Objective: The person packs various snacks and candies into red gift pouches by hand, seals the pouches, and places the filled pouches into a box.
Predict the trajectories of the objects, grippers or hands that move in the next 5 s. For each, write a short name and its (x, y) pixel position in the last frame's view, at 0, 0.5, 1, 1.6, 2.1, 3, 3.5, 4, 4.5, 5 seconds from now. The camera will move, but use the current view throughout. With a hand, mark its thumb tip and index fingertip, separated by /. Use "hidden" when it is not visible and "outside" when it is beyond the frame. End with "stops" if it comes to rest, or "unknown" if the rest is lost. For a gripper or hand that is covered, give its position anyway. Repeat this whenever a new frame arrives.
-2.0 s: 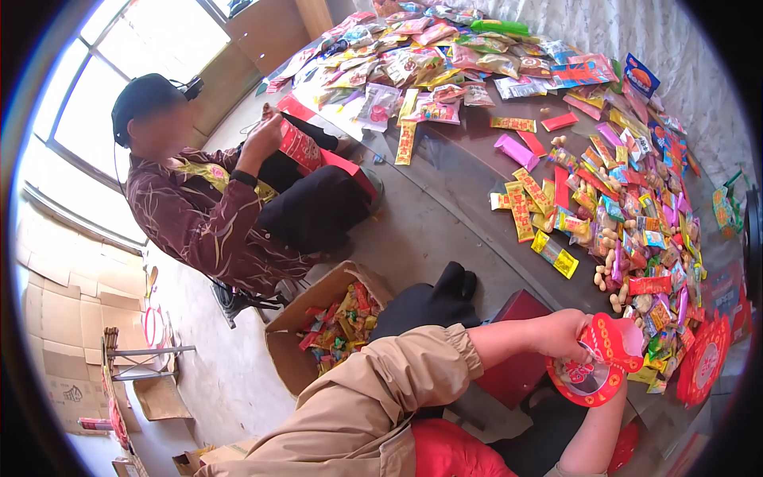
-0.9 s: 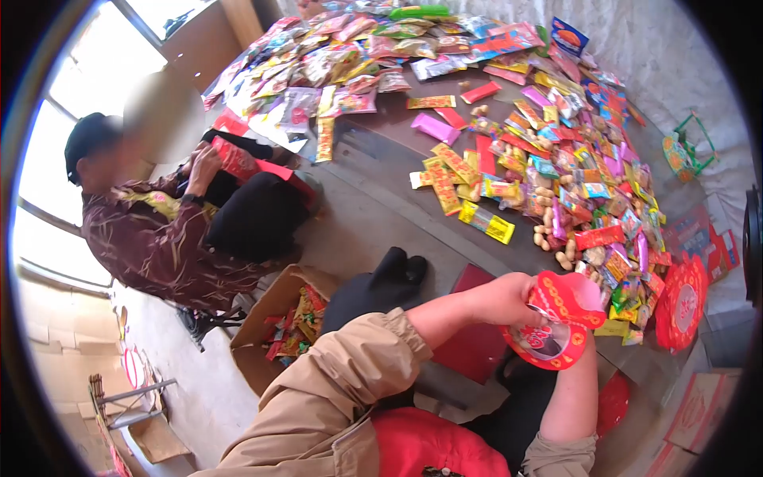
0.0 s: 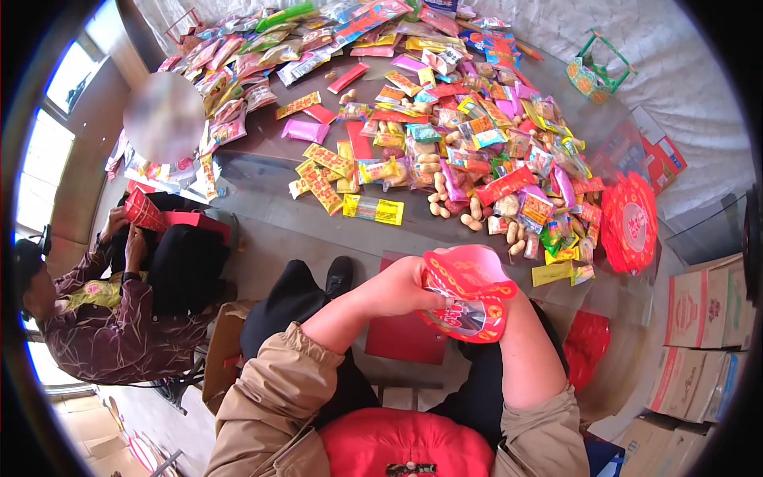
red gift pouch with clear window: (466, 296) (466, 292) (460, 284) (446, 354) (436, 353) (442, 336) (443, 335) (448, 302) (442, 287) (440, 286)
yellow candy packet with clear middle: (373, 209) (373, 209) (373, 209) (373, 209) (380, 209) (396, 218) stops
pink snack packet: (453, 180) (453, 180) (453, 180) (453, 180) (453, 180) (453, 180) (453, 180) (465, 175) (500, 214) (463, 243)
left hand: (448, 306)/(459, 286) (452, 297)/(462, 279) (450, 289)/(459, 272) (430, 356)/(447, 348) (420, 355)/(434, 348) (424, 339)/(438, 328) (425, 336)/(439, 329) (437, 309)/(449, 289) (433, 292)/(440, 279) (432, 291)/(438, 278)
right hand: (440, 268)/(433, 261) (445, 274)/(436, 263) (450, 282)/(438, 267) (397, 267)/(396, 247) (390, 262)/(386, 227) (413, 261)/(411, 232) (445, 235)/(452, 202) (481, 205)/(487, 184) (524, 209)/(530, 190) (477, 247)/(467, 242)

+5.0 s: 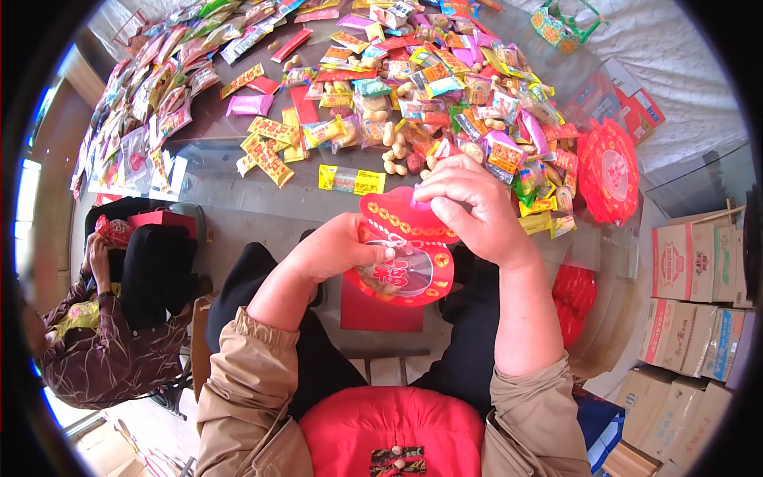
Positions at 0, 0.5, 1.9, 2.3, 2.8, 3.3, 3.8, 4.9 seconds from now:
pink snack packet: (422, 199) (406, 269) (406, 276) (408, 276) (408, 277) (405, 278) (398, 271) (403, 279)
left hand: (395, 255)/(400, 240) (397, 261)/(400, 251) (396, 257)/(398, 246) (397, 257)/(398, 246) (399, 258)/(402, 244) (398, 259)/(402, 242) (382, 248)/(388, 230) (393, 263)/(396, 247)
right hand: (436, 201)/(425, 197) (419, 212)/(422, 223) (401, 232)/(419, 232) (401, 236)/(424, 233) (404, 228)/(410, 231) (401, 228)/(402, 214) (418, 200)/(409, 198) (401, 239)/(396, 221)

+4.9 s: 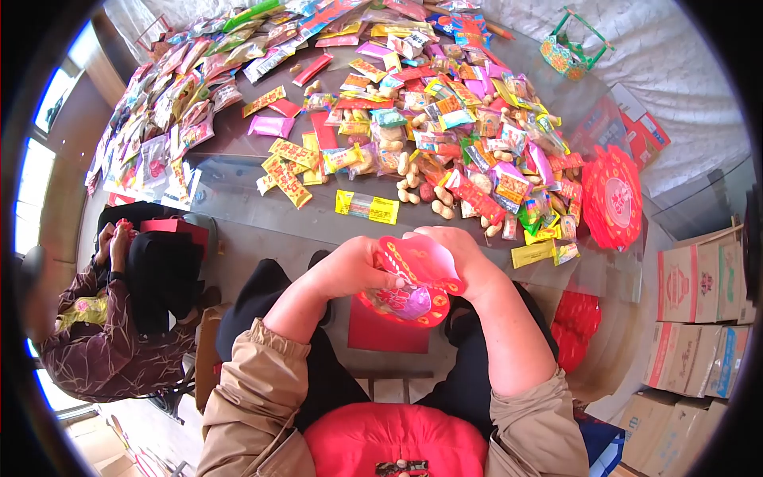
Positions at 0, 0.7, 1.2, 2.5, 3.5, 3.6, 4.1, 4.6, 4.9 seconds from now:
red gift pouch with clear window: (409, 281) (411, 283) (414, 283) (416, 277) (416, 263) stops
pink snack packet: (411, 302) (414, 303) (416, 302) (420, 300) (423, 284) stops
orange and silver snack packet: (479, 155) (479, 155) (479, 155) (478, 157) (451, 195) (439, 206) (426, 223) (407, 266) hidden
left hand: (403, 285)/(406, 271) (404, 287)/(406, 273) (403, 287)/(407, 273) (407, 282)/(412, 268) (412, 264)/(413, 253) (411, 265)/(414, 253) (411, 261)/(413, 252) (412, 262)/(414, 253) (411, 266)/(413, 260)
right hand: (411, 264)/(407, 247) (408, 262)/(410, 252) (407, 264)/(412, 253) (458, 196)/(467, 174) (476, 201)/(477, 184) (466, 206)/(461, 195) (451, 219)/(445, 221) (447, 223)/(440, 222) (441, 238)/(442, 232)

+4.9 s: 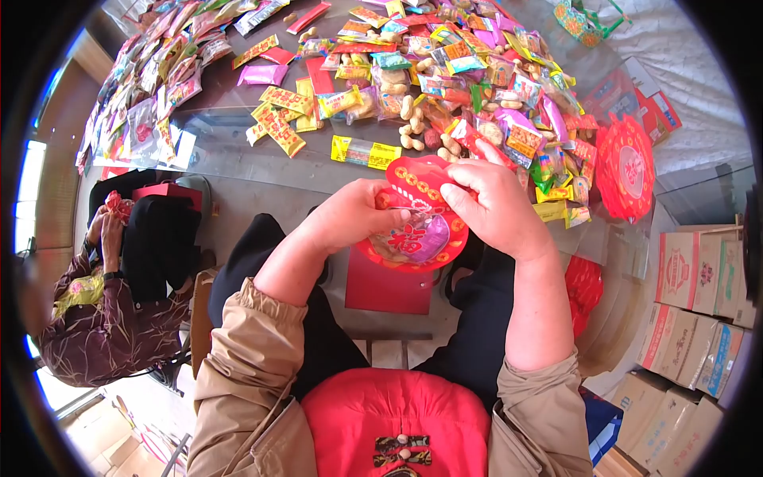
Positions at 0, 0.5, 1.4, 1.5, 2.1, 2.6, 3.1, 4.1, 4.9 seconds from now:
red gift pouch with clear window: (415, 216) (413, 219) (416, 225) (415, 225) (409, 229) (413, 227) (405, 238) stops
pink snack packet: (429, 236) (429, 239) (432, 246) (433, 246) (425, 248) (427, 245) (421, 259) (426, 253) (427, 254)
left hand: (414, 218)/(417, 212) (409, 217)/(417, 211) (405, 191)/(420, 197) (406, 194)/(421, 198) (407, 212)/(414, 209) (407, 195)/(418, 202) (409, 204)/(417, 214) (410, 197)/(417, 210) (411, 194)/(420, 207)
right hand: (450, 187)/(450, 180) (439, 186)/(462, 198) (440, 168)/(449, 186) (443, 162)/(450, 183) (430, 189)/(452, 203) (443, 174)/(440, 195) (427, 217)/(437, 224) (432, 204)/(449, 220) (432, 210)/(426, 185)

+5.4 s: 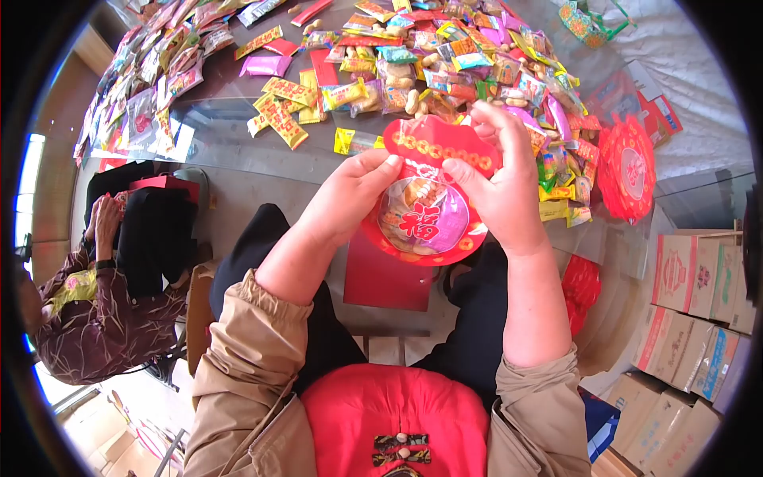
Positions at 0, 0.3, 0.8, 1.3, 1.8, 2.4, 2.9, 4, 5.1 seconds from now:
red gift pouch with clear window: (429, 193) (428, 188) (419, 192) (398, 204) (409, 206) (444, 218) (463, 236) (614, 311) (583, 265)
pink snack packet: (447, 221) (447, 217) (438, 218) (422, 227) (419, 228) hidden hidden hidden hidden
orange and silver snack packet: (418, 197) (419, 198) (410, 199) (394, 216) hidden hidden hidden hidden hidden
left hand: (398, 157)/(415, 167) (416, 181)/(420, 164) (405, 182)/(411, 174) (397, 196)/(400, 184) (395, 205)/(398, 198) (382, 171)/(374, 164) (405, 164)/(408, 103) (400, 160)/(405, 122) (409, 162)/(399, 123)
right hand: (450, 154)/(473, 115) (439, 170)/(435, 146) (432, 173)/(436, 160) (417, 193)/(427, 187) (429, 213)/(435, 196) (444, 225)/(451, 219) (466, 245)/(469, 231) (575, 295)/(576, 287) (549, 260)/(549, 261)

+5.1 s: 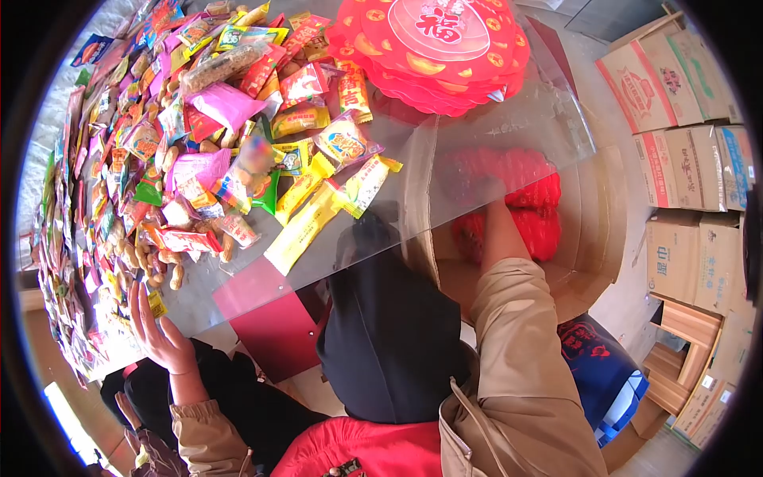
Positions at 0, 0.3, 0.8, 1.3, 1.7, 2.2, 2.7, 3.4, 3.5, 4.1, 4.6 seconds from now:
red gift pouch with clear window: (495, 185) (480, 203) stops
red gift pouch with clear window: (435, 30) (435, 30) (435, 30) (436, 18) (434, 23) (424, 18) (163, 305) (150, 320) (149, 321) (169, 327) (169, 332)
left hand: (159, 314)/(140, 282) (160, 313)/(137, 284) (160, 316)/(136, 289) (162, 317)/(134, 292) (159, 318)/(134, 293) (163, 316)/(135, 293) (129, 368)/(150, 323) (137, 358)/(132, 329) (129, 362)/(125, 332) (135, 339)/(139, 317) (137, 341)/(139, 320)
right hand: (476, 181)/(477, 180) (503, 173)/(504, 169) (593, 168)/(589, 164) (443, 83)/(455, 30) (444, 81)/(443, 58) (457, 74)/(441, 53) (176, 380)/(178, 399) (109, 359)/(69, 344) (110, 352)/(71, 338) (124, 347)/(97, 338) (122, 355)/(101, 347)

